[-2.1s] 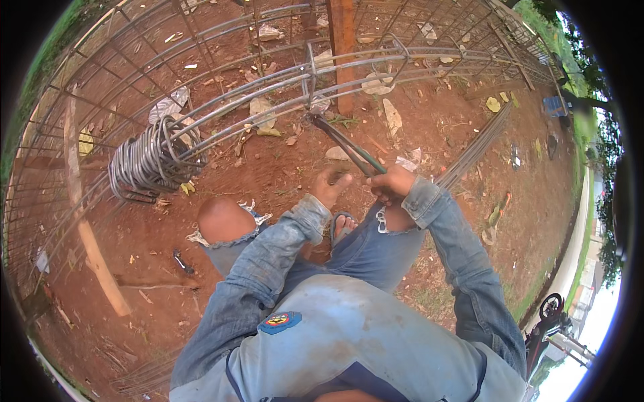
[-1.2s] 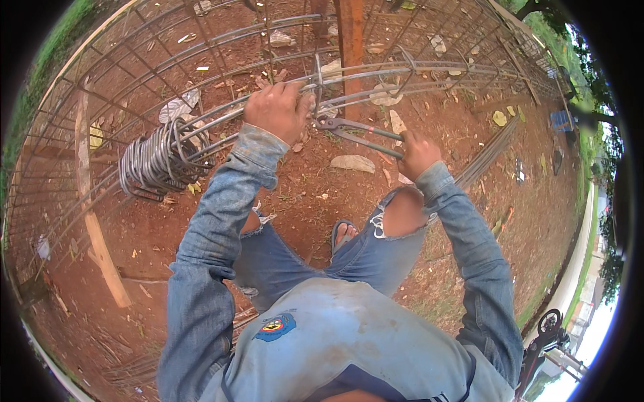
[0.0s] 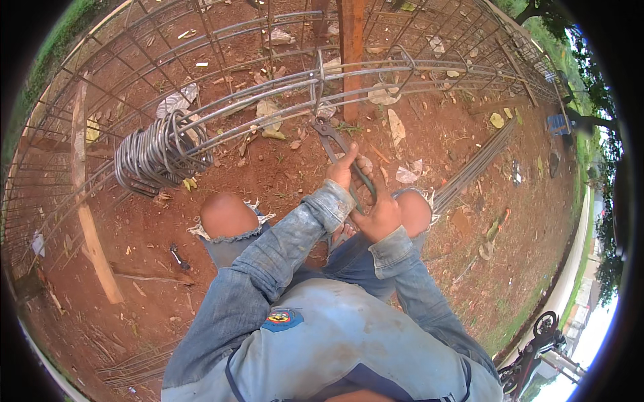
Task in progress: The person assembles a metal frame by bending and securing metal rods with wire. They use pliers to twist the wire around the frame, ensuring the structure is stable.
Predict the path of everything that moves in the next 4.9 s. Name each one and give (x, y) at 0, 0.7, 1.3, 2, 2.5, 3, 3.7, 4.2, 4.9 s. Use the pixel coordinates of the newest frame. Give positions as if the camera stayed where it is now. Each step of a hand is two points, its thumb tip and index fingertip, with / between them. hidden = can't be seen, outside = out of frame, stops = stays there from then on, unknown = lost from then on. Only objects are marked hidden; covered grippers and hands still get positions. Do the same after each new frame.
green-handled pliers: (342, 159) (332, 156) (330, 165) (337, 167) (338, 174) (341, 175) (349, 170) (351, 164) (341, 178)
left hand: (353, 145)/(357, 157) (356, 167)/(350, 171) (344, 173)/(341, 165) (349, 172)/(362, 188) (291, 134)/(302, 138) (319, 133)/(340, 128) (328, 135)/(341, 135) stops
right hand: (356, 207)/(371, 182) (335, 202)/(351, 193) (333, 215)/(344, 197) (341, 212)/(353, 199) (338, 220)/(341, 211) (348, 225)/(333, 214) (370, 220)/(358, 202) (377, 204)/(366, 194) (370, 232)/(363, 212)

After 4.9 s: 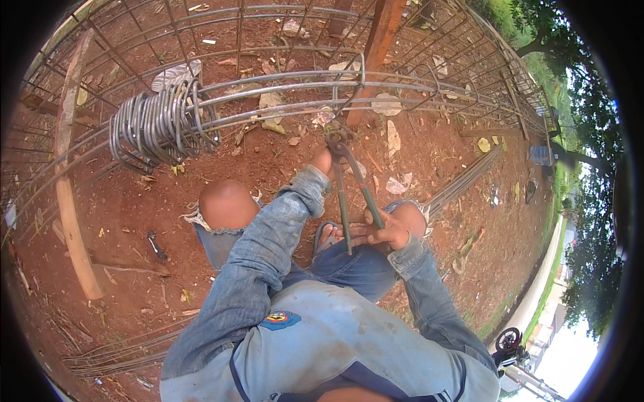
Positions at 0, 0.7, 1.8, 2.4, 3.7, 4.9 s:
green-handled pliers: (349, 183) (434, 185) (365, 171) (362, 166) (352, 171) (348, 141)
left hand: (337, 137)/(345, 140) (344, 134)/(356, 136) (352, 149)/(340, 155) (341, 144)/(326, 152) (329, 142)/(315, 151) (330, 128)/(335, 134)
right hand: (372, 239)/(368, 219) (417, 246)/(426, 229) (385, 214)/(375, 194) (381, 210)/(373, 192) (372, 198)/(348, 202) (384, 126)/(380, 120)

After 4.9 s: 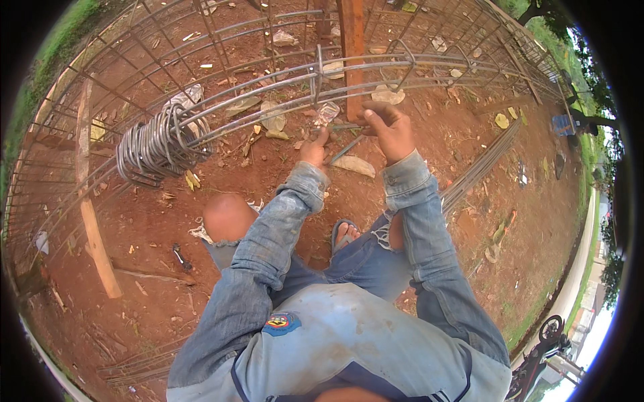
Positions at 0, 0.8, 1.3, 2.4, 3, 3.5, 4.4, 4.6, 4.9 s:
thin tie wire: hidden (319, 140) (284, 136) (283, 130) (274, 134) stops
left hand: (322, 126)/(330, 131) (317, 134)/(322, 142) (259, 146)/(266, 154) (279, 137)/(292, 146) (261, 137)/(273, 139) (252, 131)/(267, 123) (266, 117)/(266, 114) (258, 119)/(256, 117) (264, 119)/(263, 116)
right hand: (366, 112)/(364, 108) (314, 124)/(312, 126) (301, 129)/(299, 130) (291, 138)/(287, 119) (287, 151)/(284, 117) (288, 147)/(287, 143) (291, 140)/(284, 133) stops

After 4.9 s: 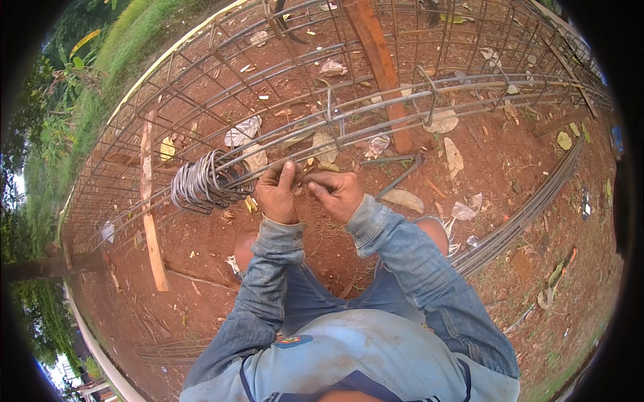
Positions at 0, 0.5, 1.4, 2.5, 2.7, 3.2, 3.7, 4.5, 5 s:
thin tie wire: (300, 177) (300, 176) (302, 172) (281, 183) (283, 183) (277, 187) (281, 183) (281, 185) (301, 184)
left hand: (288, 164)/(289, 160) (288, 163)/(289, 158) (284, 166)/(284, 162) (261, 174)/(268, 176) (252, 166)/(258, 167) (234, 170)/(242, 170) (235, 151)/(243, 156) (235, 161)/(245, 168) (276, 184)/(275, 185)
right hand: (311, 186)/(306, 179) (311, 186)/(307, 179) (321, 176)/(318, 172) (294, 197)/(296, 187) (296, 199)/(289, 209) (304, 201)/(295, 206) (305, 200)/(303, 205) (304, 199)/(306, 208) (318, 186)/(313, 190)

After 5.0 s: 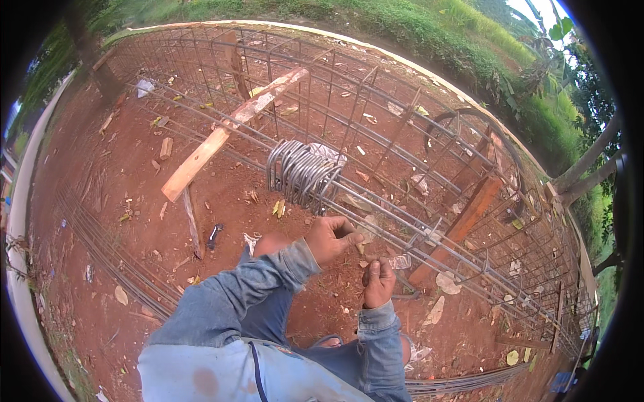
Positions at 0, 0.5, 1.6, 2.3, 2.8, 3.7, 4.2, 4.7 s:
bunch of steel stirrups: (302, 175) (311, 176) (305, 179) (304, 176) (304, 174) (301, 161) (298, 154) (298, 155)
single steel stirrup: hidden hidden hidden hidden hidden (327, 192) (331, 189) (367, 204)
thin tie wire: (369, 250) (377, 252) (357, 267) (421, 318) hidden hidden (326, 208) (357, 216)
left hand: (361, 236)/(354, 234) (273, 181)/(307, 138) (276, 184)/(292, 141) (283, 185)/(293, 143) (281, 180)/(291, 139) (312, 203)/(335, 163) (309, 204)/(342, 164) (318, 207)/(340, 169)
right hand: (374, 261)/(366, 259) (376, 255)/(369, 256) (352, 272)/(351, 272) (424, 320)/(420, 319) (351, 355)/(354, 354) (353, 350)/(353, 350) (320, 210)/(332, 206) (352, 212)/(358, 217)

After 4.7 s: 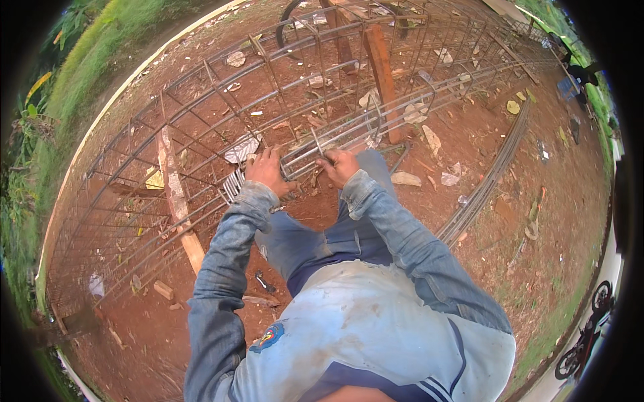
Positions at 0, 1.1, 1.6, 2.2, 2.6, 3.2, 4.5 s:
bunch of steel stirrups: (243, 182) (261, 181) stops
single steel stirrup: (319, 147) hidden (308, 151) (308, 151) (309, 156) (309, 153) (301, 154)
thin tie wire: (321, 159) (379, 171) (418, 164) (334, 166) (256, 186) (328, 187) (341, 185)
left hand: (295, 187)/(273, 150) (362, 174)/(337, 112) (399, 122)/(340, 97) (325, 165)/(329, 162) (259, 185)/(266, 181) (319, 183)/(313, 174) (302, 164)/(290, 132)
right hand: (316, 161)/(322, 159) (374, 173)/(378, 167) (412, 166)/(417, 158) (338, 168)/(345, 151) (309, 155)/(336, 96) (333, 197)/(326, 191) (345, 188)/(338, 186)

